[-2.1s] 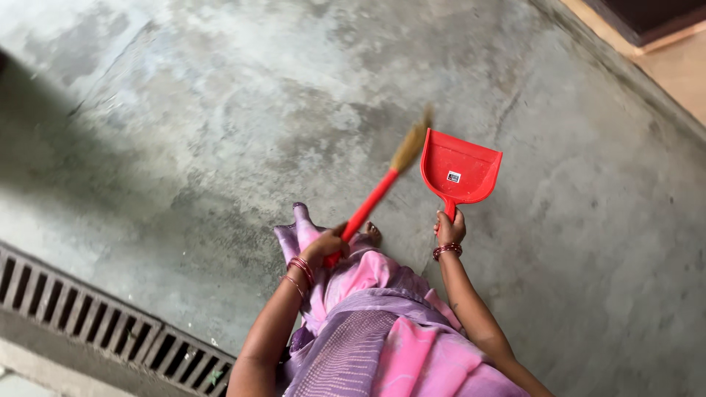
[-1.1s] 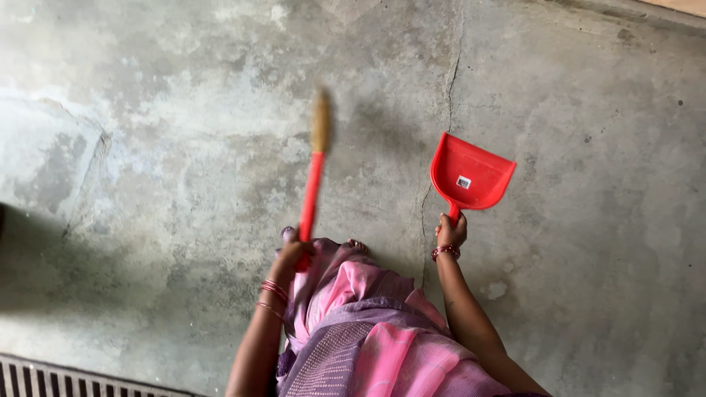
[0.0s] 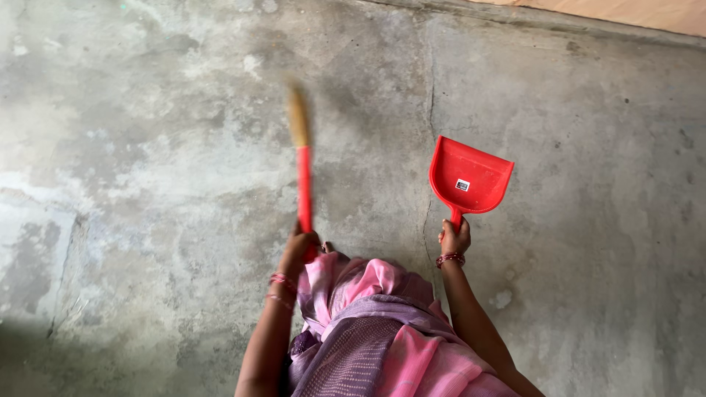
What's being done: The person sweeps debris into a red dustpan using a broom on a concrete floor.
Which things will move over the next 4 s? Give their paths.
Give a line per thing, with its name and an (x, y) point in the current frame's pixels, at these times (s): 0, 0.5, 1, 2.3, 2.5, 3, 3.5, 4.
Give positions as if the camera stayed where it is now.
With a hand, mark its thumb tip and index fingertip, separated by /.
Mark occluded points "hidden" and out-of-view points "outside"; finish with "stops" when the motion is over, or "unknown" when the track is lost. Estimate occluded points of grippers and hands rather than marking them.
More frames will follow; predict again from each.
grass broom with red handle: (303, 162) (382, 175) (329, 97) outside outside outside outside (260, 28)
red plastic dustpan: (468, 180) (497, 175) (519, 115) (490, 12) outside outside outside outside
left hand: (315, 237)/(309, 221) (371, 213)/(371, 210) (355, 157)/(342, 146) (367, 68)/(352, 56) (383, 54)/(372, 45) (348, 13)/(341, 11) (335, 33)/(313, 32) (290, 59)/(278, 61)
right hand: (445, 220)/(452, 215) (471, 207)/(476, 205) (492, 150)/(497, 148) (468, 50)/(475, 49) (471, 33)/(475, 35) outside outside outside

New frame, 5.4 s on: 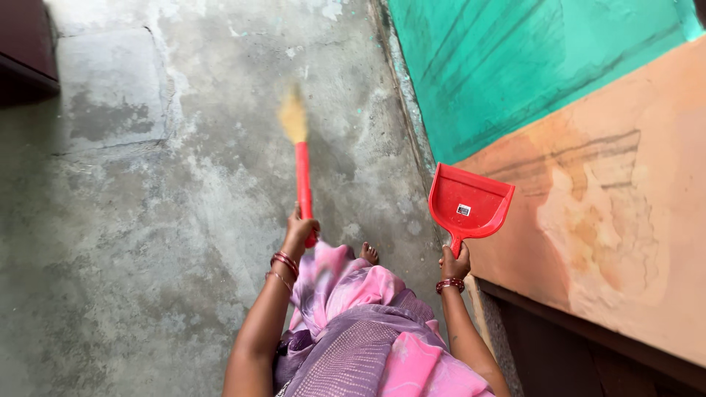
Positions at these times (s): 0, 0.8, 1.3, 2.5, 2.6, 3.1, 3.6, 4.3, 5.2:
grass broom with red handle: (302, 157) (302, 92) (358, 78) (330, 130) (330, 98) (279, 60) (272, 142) (190, 89) (178, 19)
red plastic dustpan: (468, 205) (456, 118) (423, 61) outside outside outside outside outside outside
left hand: (316, 224)/(301, 202) (322, 137)/(313, 126) (348, 127)/(343, 115) (361, 112)/(357, 117) (370, 94)/(364, 98) (349, 92)/(319, 95) (317, 118)/(303, 129) (272, 106)/(238, 112) (232, 55)/(213, 57)
right hand: (445, 244)/(456, 238) (437, 158)/(448, 154) (416, 100)/(427, 95) (386, 27)/(387, 18) (389, 28)/(390, 19) (368, 19)/(368, 9) (342, 14)/(342, 3) (279, 14)/(278, 3) outside

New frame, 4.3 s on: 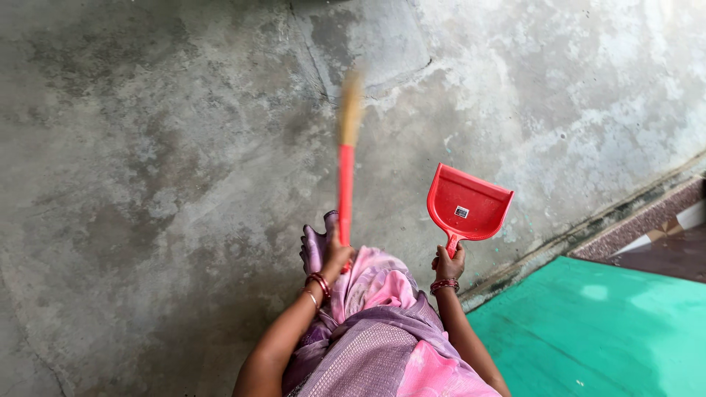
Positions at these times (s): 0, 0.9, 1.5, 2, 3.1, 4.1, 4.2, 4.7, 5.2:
grass broom with red handle: (346, 165) (416, 134) (216, 100) (309, 62) (425, 52) outside outside (473, 52) outside
red plastic dustpan: (467, 206) (483, 112) (454, 67) (404, 38) (506, 68) (554, 88) (555, 83) (544, 85) (528, 114)
left hand: (350, 249)/(335, 216) (392, 197)/(389, 172) (267, 134)/(251, 130) (302, 117)/(304, 101) (383, 83)/(388, 73) (450, 8)/(454, 9) outside (439, 3)/(440, 28) outside
right hand: (440, 241)/(452, 236) (464, 148)/(473, 142) (435, 104)/(445, 100) (394, 80)/(405, 74) (477, 89)/(488, 93) (520, 86)/(526, 99) (518, 79)/(525, 94) (503, 71)/(508, 86) (490, 90)/(491, 107)

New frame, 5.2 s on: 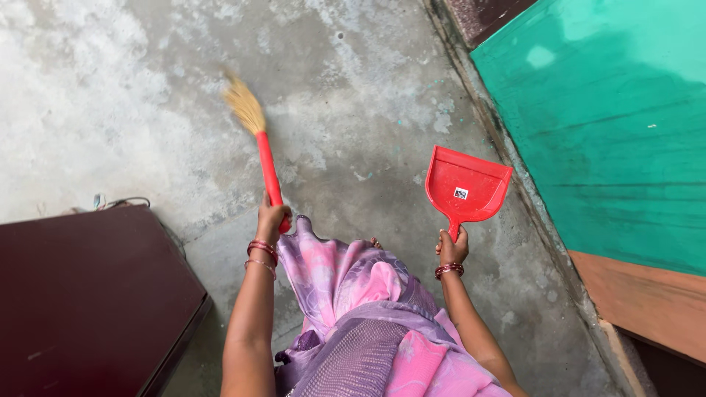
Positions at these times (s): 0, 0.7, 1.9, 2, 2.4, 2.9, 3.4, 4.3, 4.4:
grass broom with red handle: (265, 149) (384, 169) (436, 82) (418, 45) outside (342, 49) outside outside outside
red plastic dustpan: (466, 189) (507, 142) (559, 165) (553, 155) (539, 96) outside outside outside outside
left hand: (288, 211)/(277, 191) (366, 217)/(360, 200) (424, 112)/(422, 108) (409, 83)/(404, 74) (353, 47)/(332, 28) (337, 99)/(328, 90) (316, 1)/outside outside outside
right hand: (442, 230)/(453, 223) (476, 177)/(485, 174) (515, 179)/(525, 183) (509, 172)/(521, 177) (497, 125)/(508, 127) (455, 47)/(466, 43) outside outside outside

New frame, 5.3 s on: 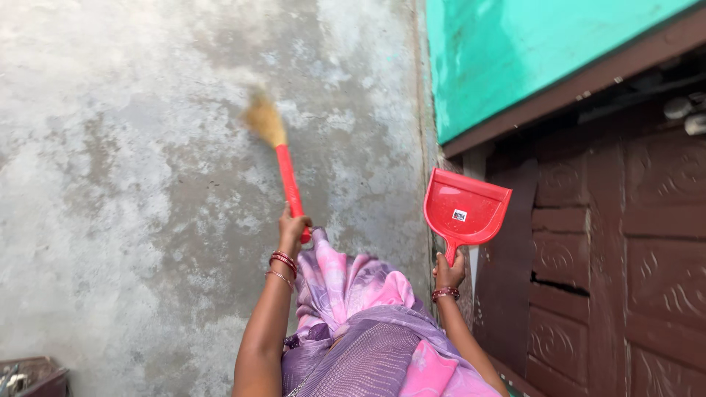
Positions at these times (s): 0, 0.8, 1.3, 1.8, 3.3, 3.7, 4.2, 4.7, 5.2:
grass broom with red handle: (284, 159) (331, 139) (291, 182) (357, 281) (294, 107) (221, 143) (218, 158) (157, 74) (118, 239)
red plastic dustpan: (464, 211) (454, 99) (401, 87) (391, 105) (322, 7) (264, 20) outside outside outside
left hand: (309, 222)/(290, 199) (352, 187)/(337, 171) (370, 219)/(341, 216) (389, 246)/(384, 250) (340, 139)/(322, 135) (305, 157)/(276, 163) (276, 150)/(262, 158) (239, 115)/(208, 117) (168, 194)/(159, 208)
right hand: (439, 251)/(454, 244) (451, 140)/(459, 131) (418, 131)/(419, 117) (418, 140)/(414, 127) (348, 44)/(346, 33) (305, 55)/(299, 43) (248, 29)/(244, 21) (188, 6)/outside outside

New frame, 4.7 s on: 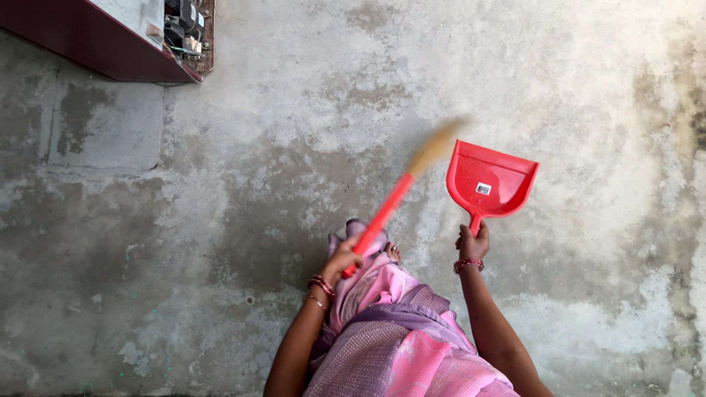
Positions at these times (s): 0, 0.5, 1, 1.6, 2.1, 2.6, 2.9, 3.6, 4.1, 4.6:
grass broom with red handle: (399, 190) (252, 161) (408, 150) (288, 58) (435, 61) outside outside outside outside outside
red plastic dustpan: (489, 183) (500, 172) (477, 127) (517, 101) (554, 68) (575, 55) (601, 62) (611, 1) outside outside
left hand: (360, 264)/(363, 230) (291, 197)/(281, 188) (364, 193)/(378, 175) (312, 115)/(302, 99) (408, 102)/(414, 94) (416, 50)/(419, 27) (401, 3)/outside outside outside outside
right hand: (463, 223)/(474, 217) (469, 207)/(481, 203) (447, 168)/(462, 163) (481, 132)/(493, 132) (520, 101)/(533, 101) (535, 84)/(549, 86) (556, 81)/(567, 87) (563, 20)/(578, 28) (608, 4)/(618, 16) (668, 16)/(677, 31)

